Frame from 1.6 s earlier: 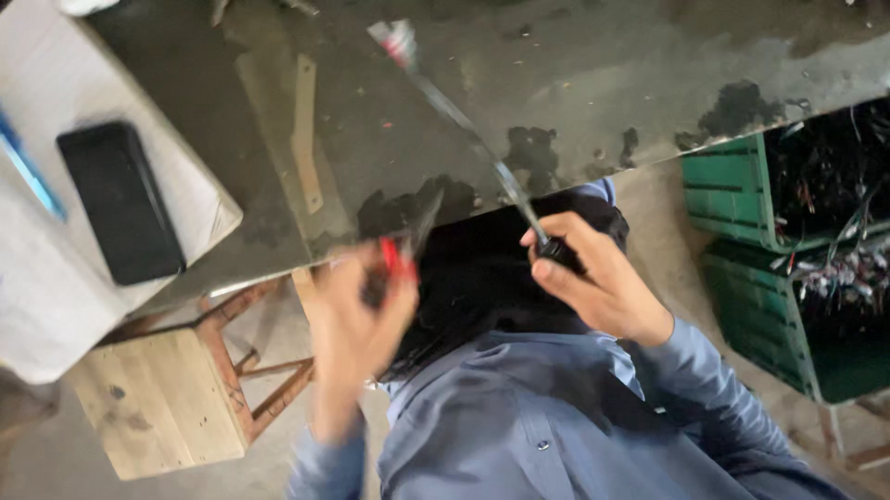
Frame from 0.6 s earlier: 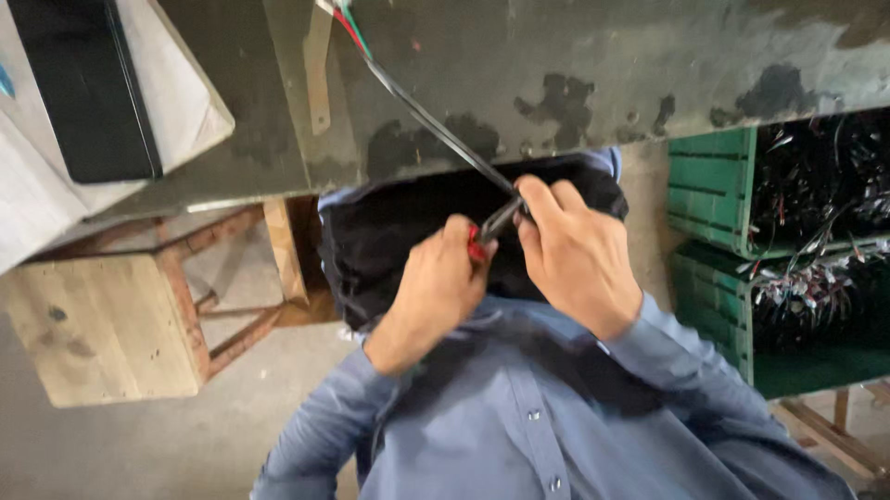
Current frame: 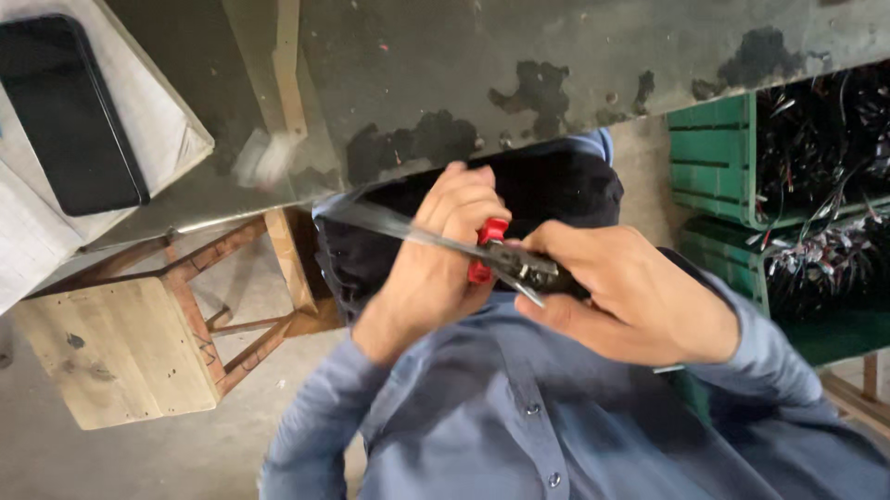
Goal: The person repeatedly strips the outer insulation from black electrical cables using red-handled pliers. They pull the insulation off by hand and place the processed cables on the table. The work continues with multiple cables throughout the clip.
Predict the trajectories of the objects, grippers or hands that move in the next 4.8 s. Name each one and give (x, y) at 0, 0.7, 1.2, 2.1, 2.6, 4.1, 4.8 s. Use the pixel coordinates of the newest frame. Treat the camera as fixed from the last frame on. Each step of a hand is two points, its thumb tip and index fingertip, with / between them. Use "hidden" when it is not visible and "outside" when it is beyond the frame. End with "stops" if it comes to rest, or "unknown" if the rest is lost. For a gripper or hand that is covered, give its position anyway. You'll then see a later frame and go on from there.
red-handled needle-nose pliers: (489, 251) (410, 132) (403, 63) stops
black cable with switch and connector: hidden hidden hidden (401, 164) (367, 204) (406, 160) (441, 187)
left hand: (502, 246)/(500, 215) (427, 168)/(393, 117) outside (405, 208)/(440, 217) (367, 232)/(401, 239) (493, 242)/(492, 208) (520, 251)/(503, 223)
right hand: (535, 300)/(541, 266) (786, 55)/(850, 23) (546, 190)/(566, 154) (479, 285)/(471, 250) (477, 254)/(476, 231) (499, 248)/(492, 217) (525, 250)/(513, 239)

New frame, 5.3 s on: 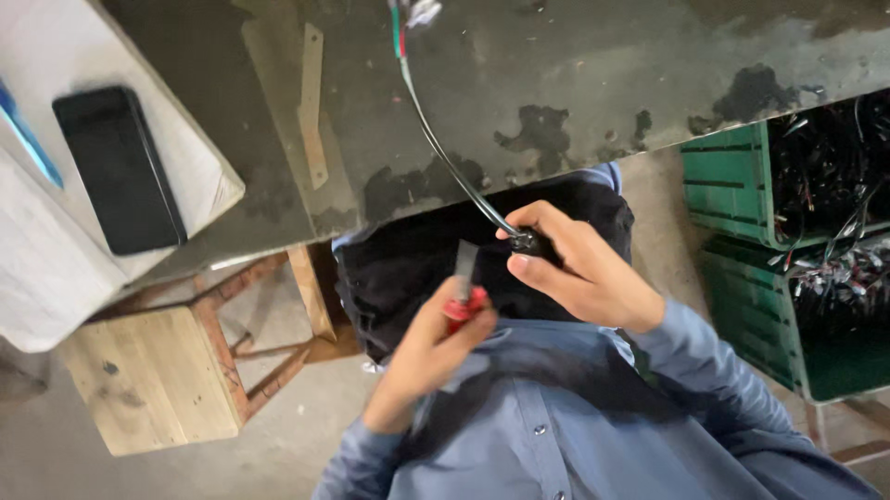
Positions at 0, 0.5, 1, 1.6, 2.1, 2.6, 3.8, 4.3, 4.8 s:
red-handled needle-nose pliers: (464, 297) (458, 272) (464, 264) (474, 263) (411, 210) (403, 115) stops
black cable with switch and connector: (448, 164) (433, 169) (432, 157) (391, 230) hidden hidden hidden hidden hidden
black cable with switch and connector: hidden hidden hidden hidden hidden hidden (390, 218) (396, 186) (370, 188)
left hand: (485, 310)/(473, 292) (474, 283)/(460, 260) (482, 276)/(466, 262) (494, 253)/(477, 234) (427, 221)/(408, 202) (453, 221)/(418, 165) (401, 259)/(437, 272) (455, 241)/(425, 194) (461, 252)/(434, 216)
right hand: (516, 260)/(509, 229) (494, 252)/(487, 212) (500, 240)/(493, 201) (515, 305)/(514, 268) (750, 65)/outside unknown

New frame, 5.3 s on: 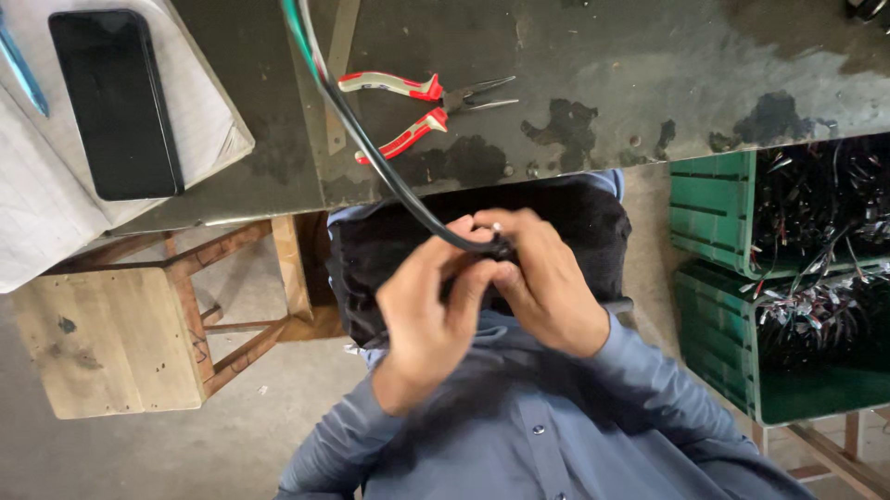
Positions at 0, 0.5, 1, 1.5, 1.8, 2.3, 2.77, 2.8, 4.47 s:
red-handled needle-nose pliers: (437, 106) (437, 106) (437, 106) (426, 134) (479, 257) (474, 251) (470, 250) (469, 253) (438, 100)
black cable with switch and connector: (392, 181) (391, 223) (400, 217) (498, 130) (470, 143) (446, 162) (432, 156) (430, 156) hidden
left hand: (483, 255)/(466, 220) (510, 275)/(513, 243) (488, 280)/(498, 260) (434, 156)/(416, 128) (492, 274)/(486, 254) (475, 271)/(467, 247) (475, 264)/(457, 260) (478, 267)/(461, 258) (466, 234)/(443, 189)
right hand: (490, 272)/(493, 230) (506, 273)/(499, 242) (507, 280)/(507, 286) (526, 221)/(531, 189) (528, 249)/(520, 212) (509, 243)/(506, 208) (516, 230)/(512, 198) (514, 231)/(512, 199) outside

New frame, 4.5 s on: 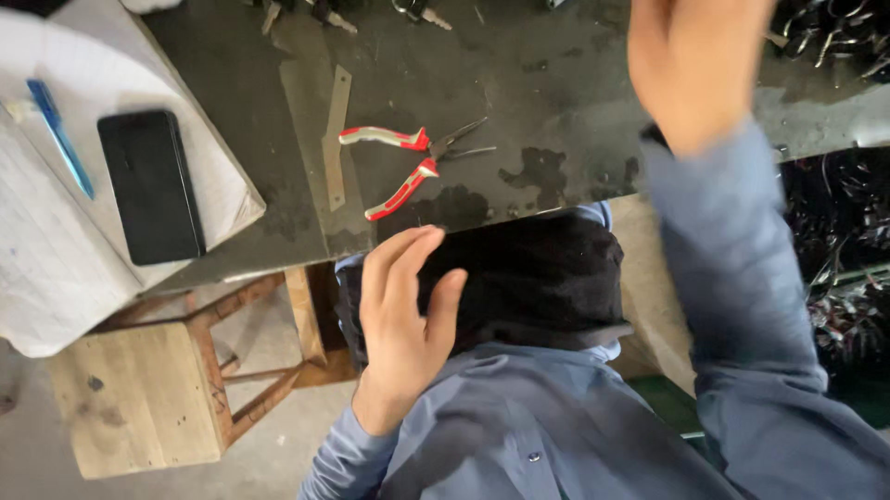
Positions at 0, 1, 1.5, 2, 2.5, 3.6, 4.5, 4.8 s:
red-handled needle-nose pliers: (424, 154) (424, 154) (424, 154) (424, 154) (424, 154) (424, 154) (481, 276) (471, 275)
black cable with switch and connector: hidden (528, 224) (400, 216) (414, 222) (435, 222) (460, 251) (450, 207) (460, 189)
left hand: (457, 269)/(434, 232) (491, 262)/(494, 286) (390, 235)/(427, 237) (469, 284)/(451, 250) (463, 282)/(436, 239) (527, 331)/(509, 262) (495, 293)/(484, 272) (469, 288)/(458, 275)
right hand: (639, 15)/outside (528, 244)/(542, 203) (478, 293)/(484, 260) (475, 292)/(481, 255) (480, 297)/(478, 260) (530, 306)/(513, 288) (511, 286)/(502, 234) (502, 267)/(498, 236)

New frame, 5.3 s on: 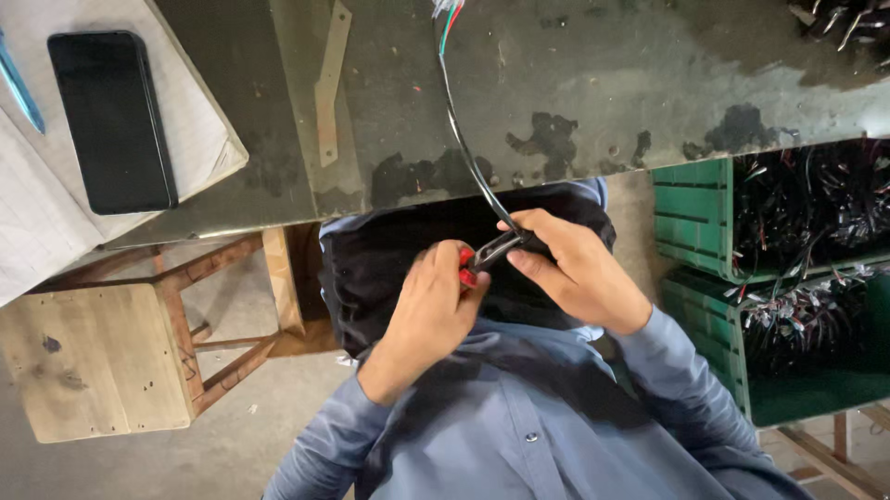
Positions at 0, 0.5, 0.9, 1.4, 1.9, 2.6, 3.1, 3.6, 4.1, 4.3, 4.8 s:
red-handled needle-nose pliers: (471, 264) (486, 267) (499, 273) (435, 195) (433, 109) stops
black cable with switch and connector: (469, 160) (461, 176) (431, 236) hidden hidden hidden hidden hidden hidden hidden hidden
black cable with switch and connector: hidden hidden hidden hidden hidden (542, 226) (447, 185) (417, 174) (427, 181) (441, 187) (433, 180)
left hand: (481, 276)/(465, 261) (506, 279)/(490, 262) (517, 265)/(502, 242) (450, 210)/(426, 196) (461, 220)/(450, 180) (508, 259)/(512, 254) (439, 234)/(467, 252) (462, 215)/(432, 171) (473, 242)/(461, 219) (478, 254)/(468, 236) (519, 264)/(514, 214)
right hand: (508, 253)/(505, 219) (507, 262)/(518, 232) (538, 316)/(548, 279) (806, 57)/(870, 9) outside (568, 210)/(534, 228) (482, 294)/(471, 255) (494, 251)/(490, 220) (486, 263)/(481, 223) (484, 269)/(470, 250) (510, 260)/(513, 224)

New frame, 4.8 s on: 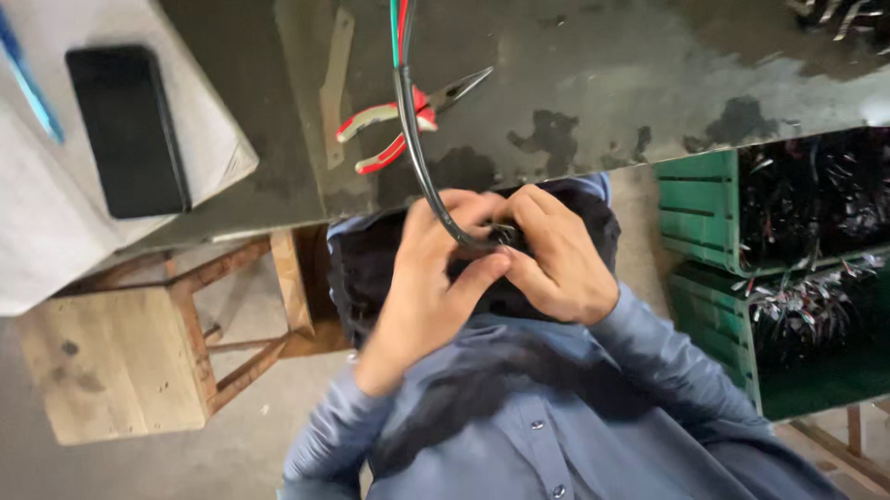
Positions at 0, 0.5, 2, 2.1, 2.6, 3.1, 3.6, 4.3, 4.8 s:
red-handled needle-nose pliers: (420, 110) (420, 110) (473, 251) (473, 251) (485, 268) (462, 261) (425, 125) stops
black cable with switch and connector: (426, 181) (433, 196) (448, 156) (449, 152) (425, 243) hidden hidden hidden hidden
black cable with switch and connector: hidden hidden hidden hidden hidden hidden hidden (541, 229) (403, 212)
left hand: (511, 260)/(505, 212) (495, 255)/(503, 245) (473, 265)/(458, 256) (475, 266)/(460, 258) (504, 261)/(495, 235) (469, 270)/(454, 252) (478, 177)/(443, 115) (505, 271)/(515, 268) (399, 257)/(433, 262)
right hand: (503, 257)/(505, 222) (508, 256)/(508, 254) (505, 235)/(503, 205) (509, 235)/(509, 201) (525, 317)/(528, 288) (604, 209)/(608, 178) outside (625, 179)/(539, 199) (463, 300)/(450, 278)

